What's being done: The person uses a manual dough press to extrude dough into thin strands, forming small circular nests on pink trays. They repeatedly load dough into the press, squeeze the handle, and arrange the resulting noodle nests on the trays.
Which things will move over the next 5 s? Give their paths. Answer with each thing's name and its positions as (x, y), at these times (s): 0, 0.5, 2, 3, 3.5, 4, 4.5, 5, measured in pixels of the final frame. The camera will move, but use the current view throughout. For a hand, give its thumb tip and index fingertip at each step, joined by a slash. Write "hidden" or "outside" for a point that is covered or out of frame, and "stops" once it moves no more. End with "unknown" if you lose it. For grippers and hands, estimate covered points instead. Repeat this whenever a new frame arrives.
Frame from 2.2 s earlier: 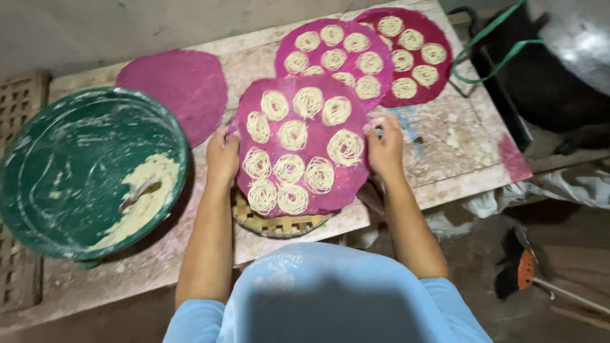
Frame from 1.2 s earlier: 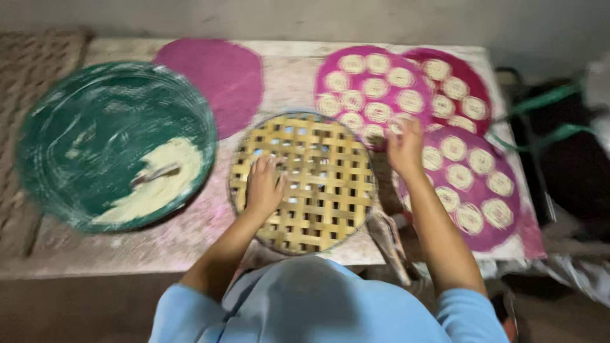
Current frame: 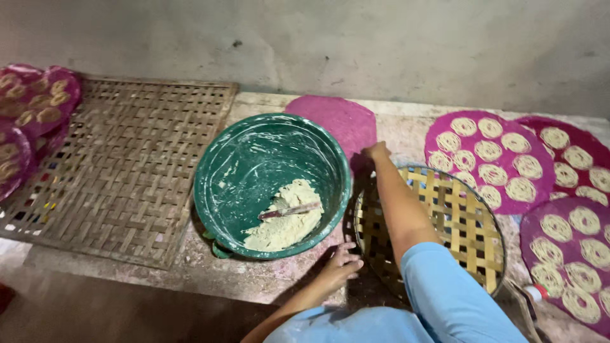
pink-purple round mesh mat: (334, 130) (371, 95) (420, 227) stops
round woven bamboo tray: (429, 236) (414, 240) stops
wooden hand dough press: (519, 305) hidden (589, 317) (247, 234) (229, 187) (226, 198) (218, 194) (236, 182)
small wooden spatula: (290, 211) (290, 211) (290, 211) (290, 211) (290, 211) (291, 220) (291, 231) (284, 186)
left hand: (364, 260)/(358, 242) (364, 259)/(363, 246) (353, 278)/(344, 237) (219, 248)/(235, 254) (239, 209)/(243, 201) (243, 204)/(225, 186) (240, 200)/(219, 178) (250, 199)/(247, 169)
right hand: (349, 147)/(363, 150) (406, 91)/(411, 81) outside (334, 225)/(339, 222) (299, 221)/(307, 203) (304, 211)/(302, 207) (303, 242)/(288, 228) (306, 194)/(300, 184)

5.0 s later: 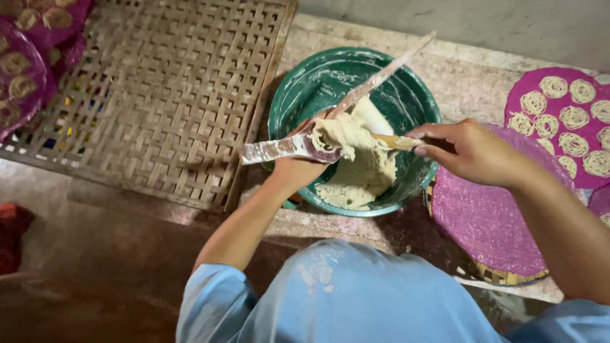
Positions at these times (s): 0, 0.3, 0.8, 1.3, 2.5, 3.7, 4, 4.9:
wooden hand dough press: (329, 131) (339, 132) (329, 99) (338, 101) (334, 137) (322, 99) (316, 90) (532, 249)
small wooden spatula: (393, 142) (351, 149) (358, 146) (377, 139) hidden (362, 118) (349, 145) (358, 165)
left hand: (340, 151)/(338, 116) (349, 156)/(350, 127) (329, 117)/(317, 80) (344, 118)/(321, 70) (342, 160)/(347, 132) (333, 119)/(333, 80) (321, 102)/(293, 60) (481, 247)/(483, 222)
right hand: (419, 154)/(409, 142) (376, 152)/(364, 143) (369, 161)/(365, 140) (387, 158)/(386, 137) (363, 159)/(364, 153) (381, 156)/(375, 133) (371, 169)/(364, 150) outside

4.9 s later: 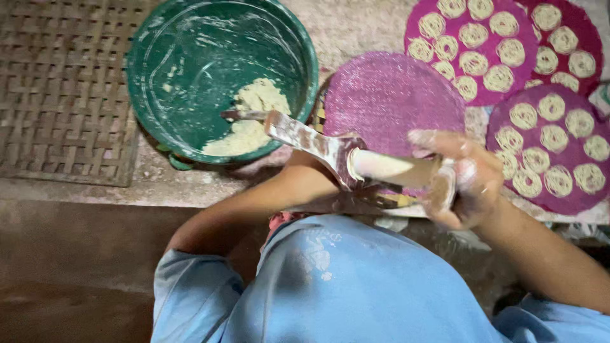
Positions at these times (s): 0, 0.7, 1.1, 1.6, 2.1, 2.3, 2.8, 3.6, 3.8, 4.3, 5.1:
pink-purple round mesh mat: (395, 121) (395, 121) (395, 121) (395, 121) (395, 121) (395, 121) (393, 120) (401, 137) (396, 133) (391, 129) (391, 129)
round woven bamboo tray: (391, 131) (391, 131) (391, 131) (391, 131) (391, 131) (391, 131) (390, 129) (399, 145) (395, 141) (391, 137) (391, 137)
wooden hand dough press: (372, 164) (424, 141) (410, 143) (405, 134) (407, 126) (403, 129) (432, 120) (425, 147) (436, 144) (405, 156) (397, 139)
left hand: (354, 175)/(356, 150) (358, 147)/(397, 80) (338, 96)/(355, 81) (335, 74)/(350, 72) (336, 70)/(356, 62) (343, 89)/(366, 101) (323, 150)/(331, 120) (339, 136)/(334, 126) (327, 142)/(322, 133) (338, 123)/(358, 109) (328, 83)/(344, 93)
right hand: (423, 190)/(461, 160) (488, 175)/(431, 190) (452, 164)/(436, 191) (439, 150)/(432, 178) (443, 147)/(437, 175) (443, 148)/(430, 173) (459, 140)/(445, 159) (463, 170)/(443, 178) (480, 168)/(449, 169) (455, 180)/(429, 206) (430, 154)/(432, 180)

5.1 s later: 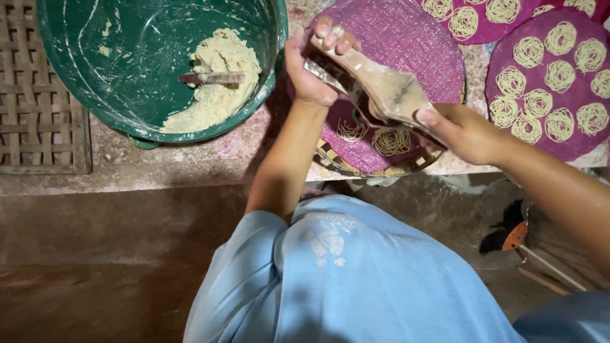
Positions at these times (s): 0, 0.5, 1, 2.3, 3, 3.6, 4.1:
wooden hand dough press: (386, 95) (385, 84) (385, 81) (406, 80) (340, 93) (351, 81) (350, 68)
left hand: (299, 30)/(320, 42) (296, 19)/(320, 24) (321, 99)/(326, 81) (304, 118)/(287, 96) (238, 36)/(267, 54) (249, 30)/(277, 45) (308, 74)/(324, 78)
right hand: (423, 111)/(425, 138) (426, 102)/(426, 120) (424, 103)/(418, 118) (439, 104)/(419, 115) (380, 103)/(385, 127) (391, 92)/(397, 107) (388, 83)/(389, 95)

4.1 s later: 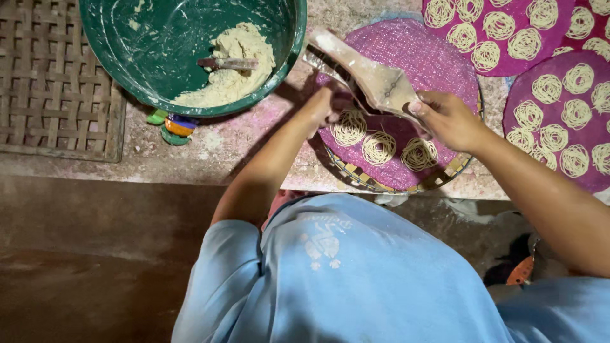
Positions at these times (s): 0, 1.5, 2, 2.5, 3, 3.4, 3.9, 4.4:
wooden hand dough press: (377, 88) (377, 42) (384, 34) (294, 92) (206, 165) (162, 54) (149, 50) (157, 56)
left hand: (334, 89)/(348, 95) outside/(313, 4) (330, 27)/(340, 37) (317, 119)/(336, 91) (181, 161)/(201, 141) (127, 87)/(169, 100) (173, 71)/(145, 43) (185, 62)/(154, 37)
right hand: (413, 104)/(412, 116) (413, 51)/(416, 63) (415, 50)/(415, 57) (355, 135)/(380, 88) (256, 157)/(280, 141) outside (245, 73)/(243, 61) (269, 91)/(255, 100)

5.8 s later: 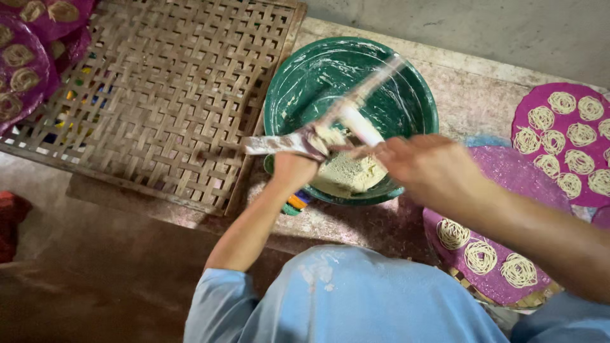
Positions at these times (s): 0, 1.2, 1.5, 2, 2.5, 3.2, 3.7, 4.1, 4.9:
pink-purple round mesh mat: (498, 224) (498, 224) (498, 224) (498, 224) (498, 224) (498, 224) (498, 224) (508, 224) (466, 213)
round woven bamboo tray: (498, 232) (498, 232) (498, 232) (498, 232) (498, 232) (498, 232) (498, 232) (506, 233) (469, 214)
wooden hand dough press: (324, 133) (342, 139) (320, 129) (308, 117) (285, 81) (482, 237) (524, 281) (543, 267) (527, 247)
small wooden spatula: (355, 151) (356, 147) (365, 136) (363, 135) (344, 148) (360, 144) stops
left hand: (321, 149)/(323, 136) (357, 160)/(358, 118) (328, 147)/(333, 120) (320, 131)/(310, 100) (299, 108)/(285, 86) (447, 249)/(448, 220) (502, 301)/(518, 281) (520, 190)/(542, 163) (420, 249)/(403, 217)
right hand: (395, 165)/(380, 149) (372, 160)/(371, 154) (432, 139)/(417, 131) (401, 155)/(394, 142) (376, 174)/(367, 156) (565, 274)/outside (553, 316)/(602, 278) (524, 340)/(525, 291) (518, 317)/(520, 292)

